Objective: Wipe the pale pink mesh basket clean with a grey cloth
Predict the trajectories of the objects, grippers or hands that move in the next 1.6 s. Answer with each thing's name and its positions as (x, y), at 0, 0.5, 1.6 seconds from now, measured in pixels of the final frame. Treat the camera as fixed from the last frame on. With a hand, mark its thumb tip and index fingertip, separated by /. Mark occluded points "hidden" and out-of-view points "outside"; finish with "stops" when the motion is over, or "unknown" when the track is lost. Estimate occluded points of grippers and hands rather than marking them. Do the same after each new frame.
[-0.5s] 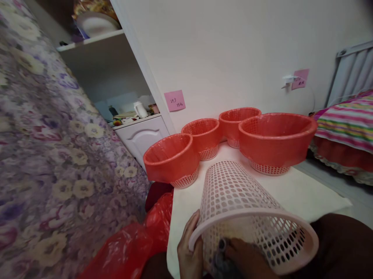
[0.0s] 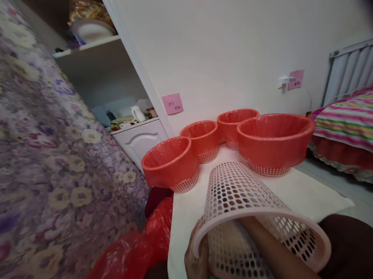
left hand: (204, 236)/(203, 229) (201, 237)/(199, 218) (204, 235)/(202, 214)
right hand: (225, 197)/(223, 195) (225, 222)/(219, 209) (222, 197)/(222, 197)

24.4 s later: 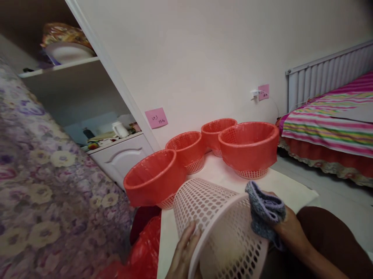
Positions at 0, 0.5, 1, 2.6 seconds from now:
pale pink mesh basket: hidden (208, 215) (222, 228) hidden
grey cloth: (264, 213) (231, 235) (259, 201) (265, 209)
right hand: (259, 211)/(257, 194) (237, 216)/(223, 206) (254, 208)/(251, 190) (257, 211)/(256, 194)

